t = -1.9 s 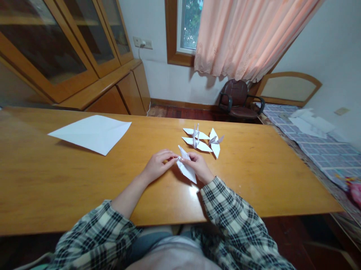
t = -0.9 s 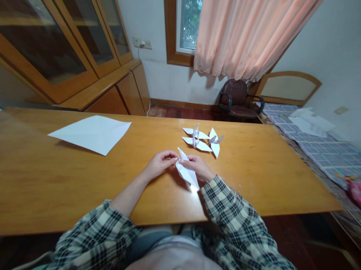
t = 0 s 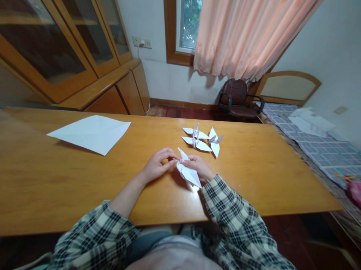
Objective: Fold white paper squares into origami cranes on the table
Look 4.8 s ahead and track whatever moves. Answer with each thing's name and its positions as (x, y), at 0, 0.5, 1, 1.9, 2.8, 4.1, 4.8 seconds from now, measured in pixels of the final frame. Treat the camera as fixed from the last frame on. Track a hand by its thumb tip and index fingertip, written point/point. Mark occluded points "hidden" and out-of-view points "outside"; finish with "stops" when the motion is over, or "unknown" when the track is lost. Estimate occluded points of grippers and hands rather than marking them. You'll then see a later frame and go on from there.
white origami crane: (186, 168) (186, 168) (186, 167) (185, 168) (187, 165) (182, 161) (180, 160)
left hand: (176, 160)/(178, 161) (177, 160)/(178, 161) (180, 159)/(179, 160) (175, 160)/(176, 162) (180, 158)/(178, 161) (182, 159)/(179, 163) (176, 153)/(174, 153)
right hand: (181, 163)/(179, 164) (180, 163)/(179, 164) (180, 161)/(181, 163) (178, 162)/(177, 164) (182, 157)/(182, 158) (181, 157)/(184, 160) (184, 155)/(184, 154)

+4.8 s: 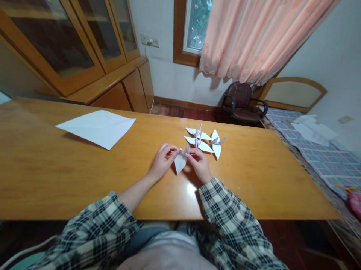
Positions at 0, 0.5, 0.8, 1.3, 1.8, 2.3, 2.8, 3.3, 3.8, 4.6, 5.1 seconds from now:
left hand: (178, 152)/(177, 152) (181, 154)/(182, 155) (181, 157)/(180, 161) (179, 159)/(179, 162) (178, 155)/(174, 160) (182, 156)/(178, 162) (180, 149)/(180, 157) (179, 150)/(178, 158) (178, 148)/(178, 155) (179, 154)/(178, 155) (174, 149)/(172, 150)
right hand: (186, 155)/(186, 154) (192, 153)/(184, 154) (183, 156)/(185, 158) (184, 158)/(185, 156) (182, 159)/(189, 158) (183, 156)/(182, 158) (189, 150)/(188, 158) (191, 149)/(190, 159) (192, 149)/(190, 157) (191, 153)/(193, 145) (194, 151)/(192, 155)

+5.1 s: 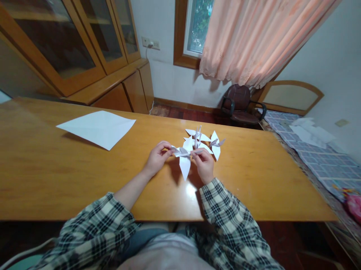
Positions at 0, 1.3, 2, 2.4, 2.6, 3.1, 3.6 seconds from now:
white origami crane: (185, 156) (181, 163) (185, 157) stops
left hand: (173, 150)/(172, 151) (181, 161)/(181, 161) (180, 154)/(177, 161) (178, 153)/(176, 160) (178, 153)/(175, 160) (180, 153)/(178, 159) (177, 152)/(175, 161)
right hand: (193, 152)/(192, 156) (189, 153)/(187, 153) (194, 149)/(193, 158) (194, 148)/(193, 157) (194, 148)/(194, 155) (195, 148)/(194, 154) (198, 147)/(196, 155)

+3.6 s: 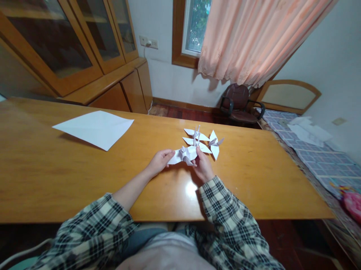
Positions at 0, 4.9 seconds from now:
white origami crane: (184, 155) (182, 135)
white paper square: (99, 129) (96, 122)
left hand: (176, 152)/(174, 160) (96, 136)/(90, 129)

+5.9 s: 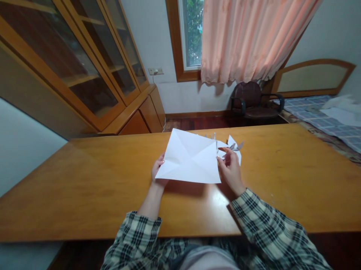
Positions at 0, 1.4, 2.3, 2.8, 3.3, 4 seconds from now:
white paper square: (191, 158) (198, 194) (204, 178) (203, 175) (206, 177) (206, 177)
left hand: (165, 162)/(170, 152) (176, 202)/(186, 191) (182, 187)/(185, 188) (184, 171)/(180, 179) (187, 171)/(181, 179) (188, 169)/(183, 176)
right hand: (219, 159)/(222, 149) (218, 201)/(209, 196) (225, 187)/(220, 189) (222, 175)/(227, 184) (224, 177)/(228, 183) (226, 177)/(227, 174)

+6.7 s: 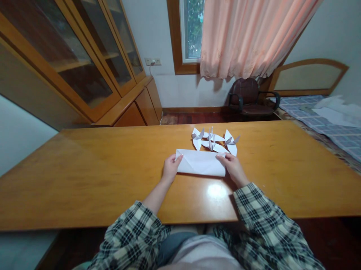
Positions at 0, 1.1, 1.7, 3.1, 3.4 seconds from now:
left hand: (183, 156)/(183, 157) (183, 155)/(184, 155) (183, 155)/(184, 155) (189, 161)/(191, 162) (190, 164)/(192, 162)

